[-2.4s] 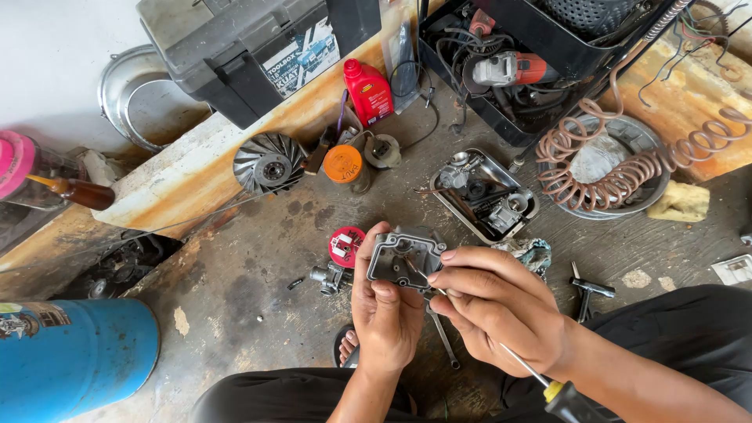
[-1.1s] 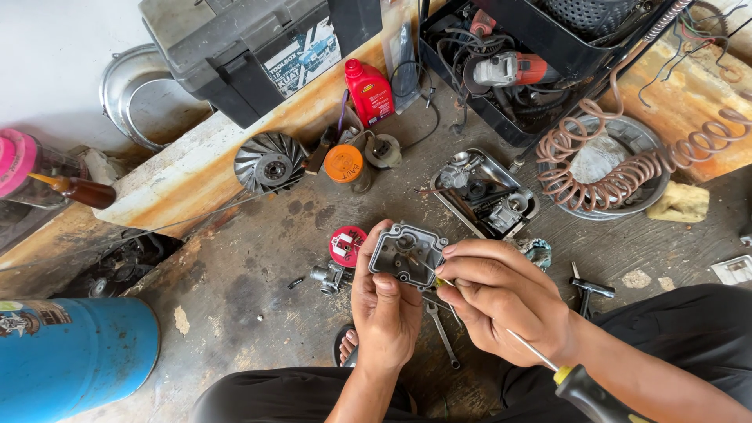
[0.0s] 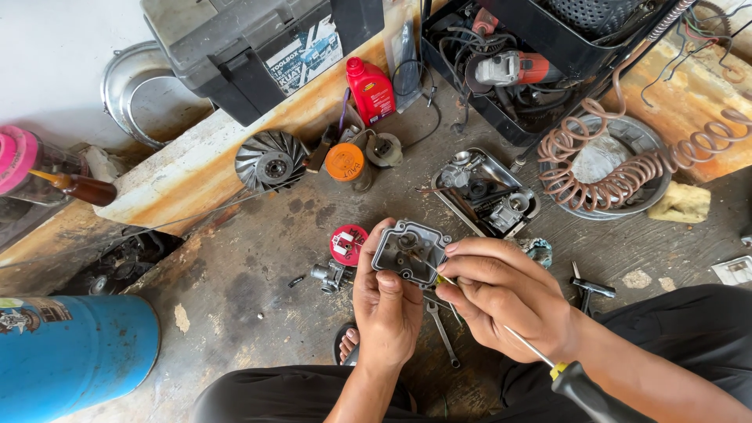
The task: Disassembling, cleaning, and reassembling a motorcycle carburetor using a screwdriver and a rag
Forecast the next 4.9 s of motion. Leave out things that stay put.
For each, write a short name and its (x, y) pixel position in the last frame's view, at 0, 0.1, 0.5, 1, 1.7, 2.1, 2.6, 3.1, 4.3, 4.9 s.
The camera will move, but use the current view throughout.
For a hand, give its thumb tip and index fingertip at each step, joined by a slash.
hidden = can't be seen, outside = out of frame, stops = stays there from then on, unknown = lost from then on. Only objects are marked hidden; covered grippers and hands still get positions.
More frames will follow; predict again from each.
long screwdriver with black and yellow handle: (530, 347) (533, 345) (534, 345) (534, 350) (551, 352) (580, 325) (587, 328) (562, 340) (596, 333) (537, 324)
left hand: (384, 276)/(390, 223) (384, 277)/(390, 224) (383, 276)/(391, 223) (385, 280)/(391, 225) (406, 288)/(383, 233) (430, 290)/(378, 250) (434, 289)/(394, 224) (428, 286)/(387, 224) (417, 279)/(404, 230) (440, 290)/(376, 220)
right hand: (439, 291)/(475, 300) (439, 292)/(470, 299) (439, 291)/(472, 298) (441, 294)/(478, 303) (447, 293)/(488, 301) (462, 292)/(476, 277) (472, 301)/(481, 281) (456, 302)/(464, 280) (470, 291)/(484, 278) (461, 283)/(451, 273)

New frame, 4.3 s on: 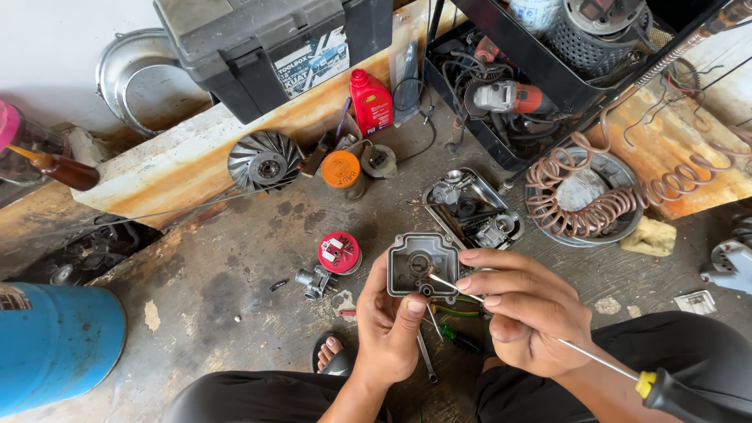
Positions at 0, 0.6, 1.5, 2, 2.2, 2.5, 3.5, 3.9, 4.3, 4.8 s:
gray metal carburetor float bowl: (423, 266) (419, 278) (402, 270) (397, 271) (395, 270) (397, 271) (394, 270) (395, 271) (398, 272) (406, 287)
long screwdriver with black and yellow handle: (602, 361) (542, 349) (540, 347) (528, 346) (527, 351) (527, 359) (526, 363) (527, 363) (520, 365) (543, 359)
left hand: (424, 296)/(411, 246) (448, 309)/(389, 234) (432, 299)/(387, 235) (428, 300)/(387, 238) (426, 300)/(386, 238) (426, 300)/(389, 238) (421, 298)/(388, 236) (428, 303)/(385, 238) (429, 304)/(386, 239) (437, 321)/(395, 260)
right hand: (479, 312)/(495, 300) (468, 303)/(461, 292) (460, 313)/(444, 295) (455, 308)/(440, 299) (452, 311)/(439, 302) (450, 314)/(437, 304) (445, 312)/(437, 306) (449, 319)/(444, 310) (453, 310)/(443, 302) (486, 315)/(484, 304)

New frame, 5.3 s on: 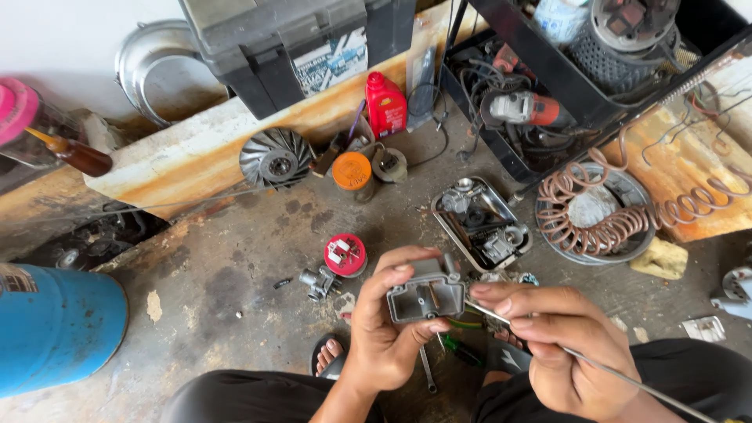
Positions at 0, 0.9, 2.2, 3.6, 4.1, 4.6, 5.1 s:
gray metal carburetor float bowl: (425, 293) (424, 277) (429, 280) (424, 270) stops
long screwdriver with black and yellow handle: (623, 377) (601, 385) (560, 365) (546, 369) (552, 344) (546, 344) (548, 351)
left hand: (451, 324)/(413, 266) (445, 304)/(414, 255) (451, 304)/(423, 253) (444, 298)/(413, 241) stops
right hand: (529, 339)/(525, 325) (497, 327)/(490, 318) (466, 313)/(466, 304) (462, 315)/(477, 312) (461, 297)/(475, 299) (456, 300)/(469, 302) (458, 299)/(475, 305)

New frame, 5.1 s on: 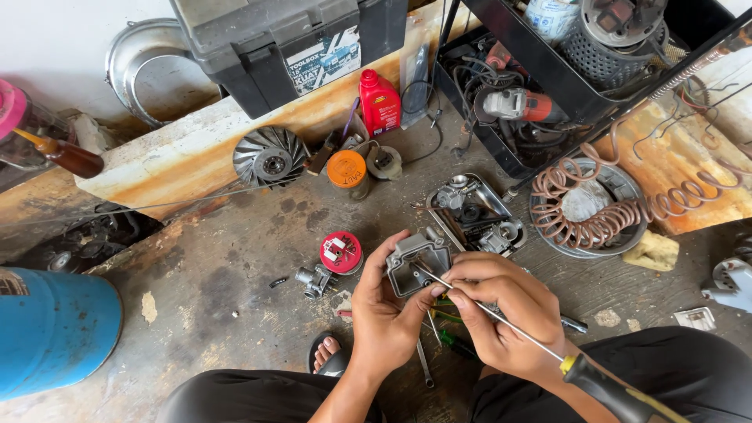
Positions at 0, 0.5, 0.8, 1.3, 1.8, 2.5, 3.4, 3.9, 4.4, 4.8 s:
gray metal carburetor float bowl: (418, 262) (418, 264) (416, 265) (412, 275) (413, 277) (413, 275) (418, 279) stops
long screwdriver with black and yellow handle: (542, 347) (542, 352) (547, 359) (528, 383) (528, 393) (529, 388) (534, 389) (534, 387) (538, 389) (541, 386)
left hand: (439, 294)/(406, 234) (441, 294)/(407, 236) (440, 296)/(405, 236) (441, 302)/(403, 241) (439, 304)/(402, 246) (438, 303)/(402, 248) (445, 308)/(409, 249) stops
right hand: (452, 297)/(468, 302) (453, 296)/(468, 300) (459, 296)/(481, 309) (453, 308)/(477, 320) (455, 311)/(479, 321) (453, 304)/(478, 316) (457, 305)/(483, 317) stops

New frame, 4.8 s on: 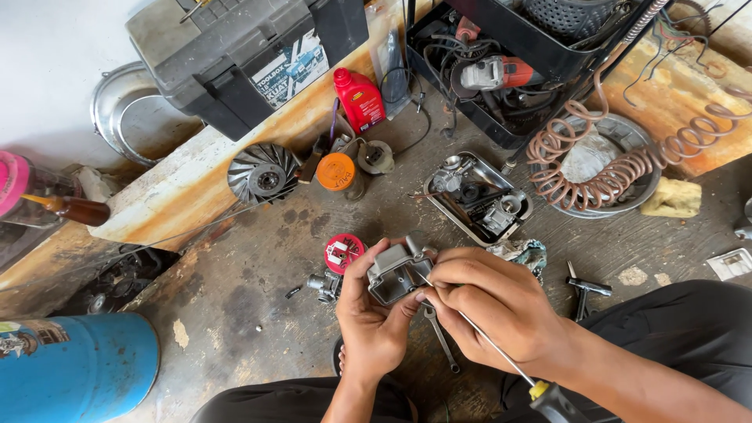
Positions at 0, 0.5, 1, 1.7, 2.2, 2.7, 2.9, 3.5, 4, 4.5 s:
long screwdriver with black and yellow handle: (512, 363) (553, 385) (521, 374) (520, 353) (523, 344) (520, 345) (519, 344) (533, 334) (524, 344) (519, 355)
right hand: (428, 295)/(450, 304) (447, 307)/(482, 326) (445, 315)/(479, 334) (433, 297)/(453, 298) (431, 293)/(453, 298) (427, 291)/(452, 298) (427, 292)/(451, 297) (428, 291)/(461, 296) (428, 291)/(457, 300) (423, 300)/(451, 304)

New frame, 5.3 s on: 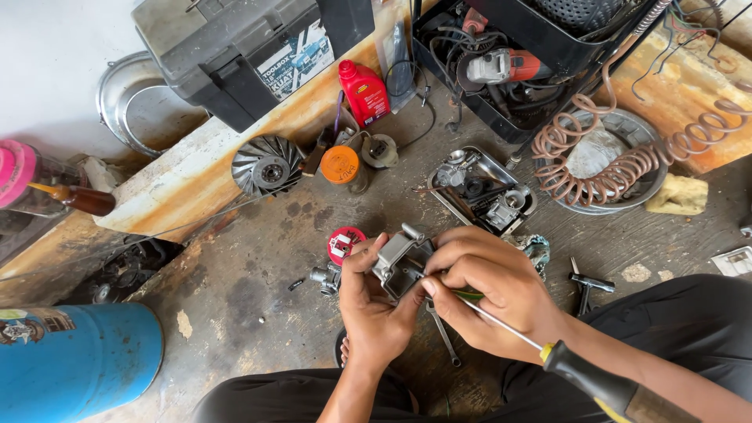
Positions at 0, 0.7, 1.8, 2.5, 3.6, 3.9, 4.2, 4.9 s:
gray metal carburetor float bowl: (403, 261) (398, 262) (383, 250) (388, 254) (393, 264) (393, 267) (402, 269) (388, 258)
long screwdriver with black and yellow handle: (525, 340) (598, 327) (567, 313) (568, 328) (596, 175) (546, 143) (568, 147) (534, 140)
left hand: (425, 284)/(384, 242) (427, 287)/(380, 238) (417, 275)/(364, 219) (408, 282)/(361, 216) (383, 290)/(394, 216) (380, 293)/(400, 225) (385, 291)/(408, 237) (367, 271)/(384, 233)
right hand: (428, 289)/(457, 298) (480, 278)/(507, 294) (458, 271)/(476, 283) (457, 279)/(489, 290) (488, 200)/(494, 186) (492, 205)/(497, 182) (486, 237)/(511, 193) (455, 204)/(461, 200)

